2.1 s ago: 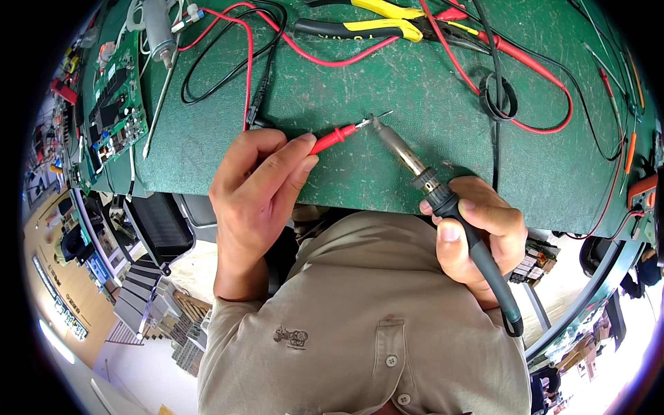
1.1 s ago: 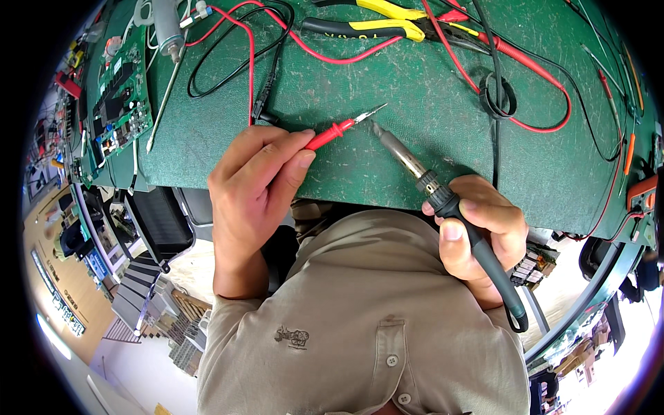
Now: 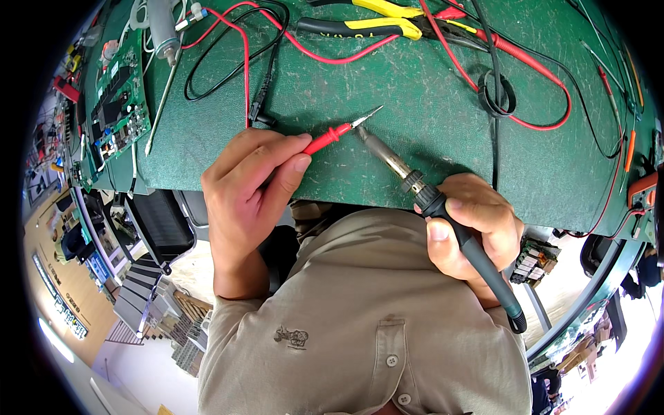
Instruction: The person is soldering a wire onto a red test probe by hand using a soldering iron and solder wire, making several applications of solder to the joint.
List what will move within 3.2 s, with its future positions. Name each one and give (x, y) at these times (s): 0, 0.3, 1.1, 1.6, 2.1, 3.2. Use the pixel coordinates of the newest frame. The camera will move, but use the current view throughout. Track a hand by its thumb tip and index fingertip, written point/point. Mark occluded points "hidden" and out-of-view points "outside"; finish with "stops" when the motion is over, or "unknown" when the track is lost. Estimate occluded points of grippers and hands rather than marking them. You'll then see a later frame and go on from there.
left hand: (304, 157)/(301, 140) (304, 156)/(301, 139) (306, 155)/(301, 139) (305, 154)/(302, 140) (304, 153)/(301, 138) (292, 145)/(292, 126)

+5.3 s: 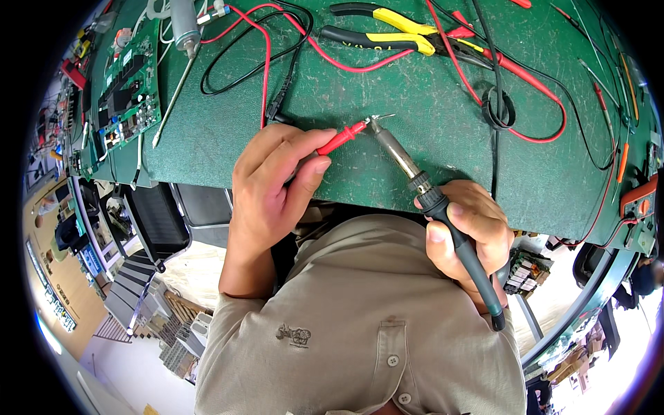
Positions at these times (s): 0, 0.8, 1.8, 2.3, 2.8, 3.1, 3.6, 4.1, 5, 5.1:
soldering iron: (434, 202) (441, 201) (434, 200) (436, 198) (439, 196) (445, 196) (441, 201) (443, 198) (539, 174) (542, 171)
left hand: (326, 160)/(325, 134) (327, 160)/(326, 132) (329, 161)/(325, 136) (327, 161)/(326, 137) (327, 160)/(324, 136) (326, 160)/(324, 136) (327, 159)/(325, 136) (326, 159)/(324, 136) (313, 147)/(313, 131) (311, 145)/(311, 131)
right hand: (418, 223)/(455, 208) (422, 225)/(460, 209) (419, 221)/(453, 207) (421, 219)/(454, 206) (426, 217)/(457, 204) (436, 222)/(465, 203) (437, 227)/(463, 203) (432, 221)/(461, 204) (565, 182)/(550, 183) (564, 174)/(554, 179)

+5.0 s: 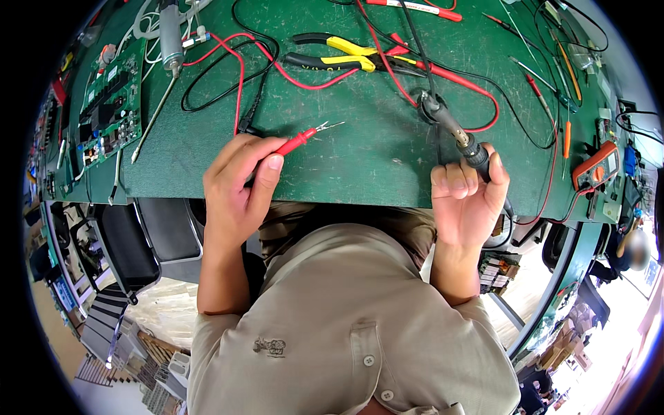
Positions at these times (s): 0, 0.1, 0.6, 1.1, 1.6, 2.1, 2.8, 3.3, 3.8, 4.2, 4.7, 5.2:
red test probe: (285, 148) (286, 147) (292, 145) (288, 148) (279, 154) (270, 155) (273, 157) (278, 152) (275, 143) (269, 136) (270, 138) (275, 136)
soldering iron: (475, 156) (479, 154) (541, 118) (556, 4) outside outside hidden outside (563, 9) (539, 134) (501, 170) (475, 168)
left hand: (279, 154)/(278, 142) (277, 153)/(277, 142) (278, 155)/(280, 145) (279, 158)/(279, 148) (270, 161)/(271, 153) (267, 160)/(266, 156) (269, 160)/(267, 156) (269, 160)/(269, 151) (264, 153)/(263, 144) (260, 148)/(258, 140) (263, 146)/(260, 139) (269, 147)/(265, 138)
right hand: (501, 158)/(487, 160) (500, 153)/(490, 157) (561, 128)/(554, 119) (574, 19)/(558, 5) outside unknown

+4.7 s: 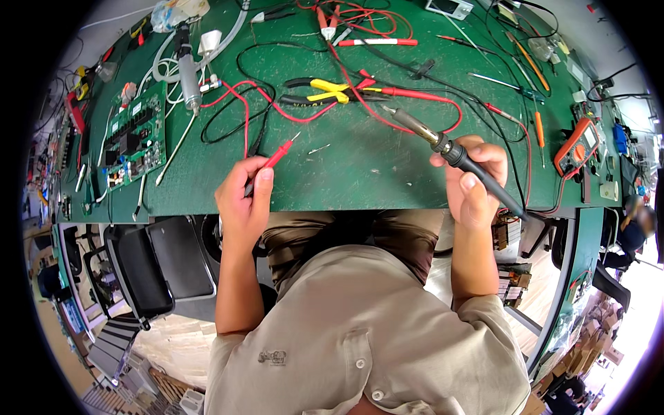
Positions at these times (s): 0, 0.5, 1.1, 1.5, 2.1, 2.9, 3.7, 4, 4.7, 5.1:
red test probe: (272, 162) (276, 161) (278, 162) (280, 167) (281, 176) (276, 183) (274, 168) (276, 165) (297, 165) (299, 170)
soldering iron: (456, 156) (439, 162) (442, 155) (502, 100) outside outside (523, 34) (489, 107) (398, 166) (397, 178)
left hand: (266, 168)/(264, 164) (272, 169)/(268, 163) (272, 170)/(269, 164) (272, 176)/(268, 170) (274, 185)/(271, 180) (275, 186)/(270, 183) (268, 176)/(267, 171) (270, 174)/(267, 168) (293, 171)/(288, 170) (297, 177)/(291, 172)
right hand: (466, 177)/(472, 150) (458, 167)/(448, 151) (468, 153)/(450, 146) (526, 114)/(517, 98) outside outside (546, 52)/(529, 34) (521, 113)/(508, 112) (429, 180)/(416, 161) (399, 192)/(419, 172)

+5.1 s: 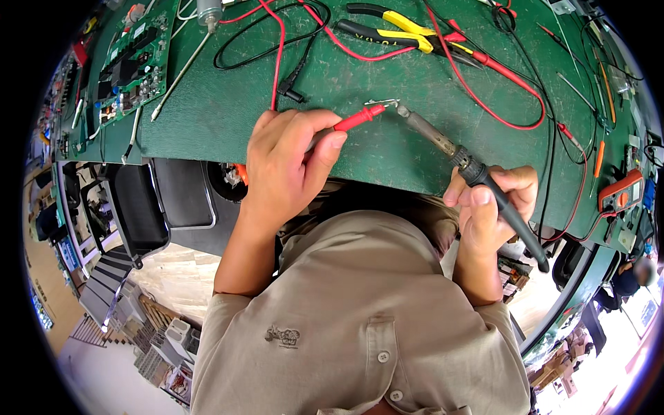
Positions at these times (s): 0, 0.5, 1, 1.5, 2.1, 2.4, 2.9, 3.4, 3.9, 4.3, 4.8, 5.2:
red test probe: (347, 123) (350, 132) stops
left hand: (343, 133)/(335, 124) (350, 145)/(341, 126) (349, 152)/(343, 124) (348, 154)/(345, 124) (348, 154)/(345, 124) (347, 153)/(344, 123) stops
right hand: (473, 191)/(500, 174) (472, 197)/(496, 175) (470, 193)/(497, 173) (468, 194)/(491, 179) (463, 196)/(489, 179) (463, 195)/(490, 177) (465, 195)/(492, 178) (472, 192)/(497, 176) (496, 189)/(504, 171) (480, 190)/(497, 171) (476, 187)/(495, 173) (473, 188)/(495, 173)

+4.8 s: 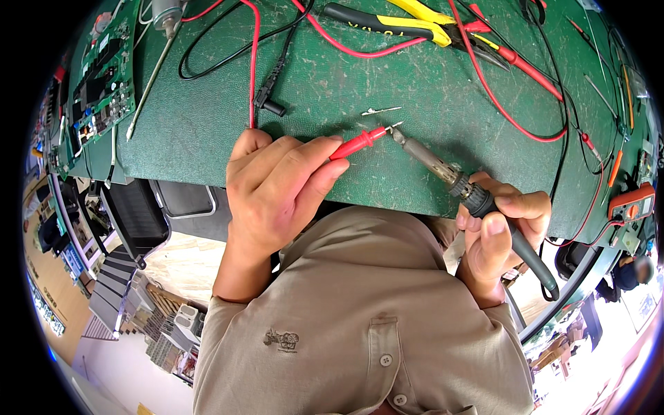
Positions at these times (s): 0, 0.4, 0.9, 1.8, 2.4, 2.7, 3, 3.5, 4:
right hand: (491, 222)/(512, 201) (487, 223)/(513, 202) (497, 222)/(518, 202) (477, 221)/(502, 205) (473, 220)/(495, 208) (478, 219)/(499, 208) (482, 216)/(501, 204) (480, 217)/(500, 203) (484, 220)/(507, 205)

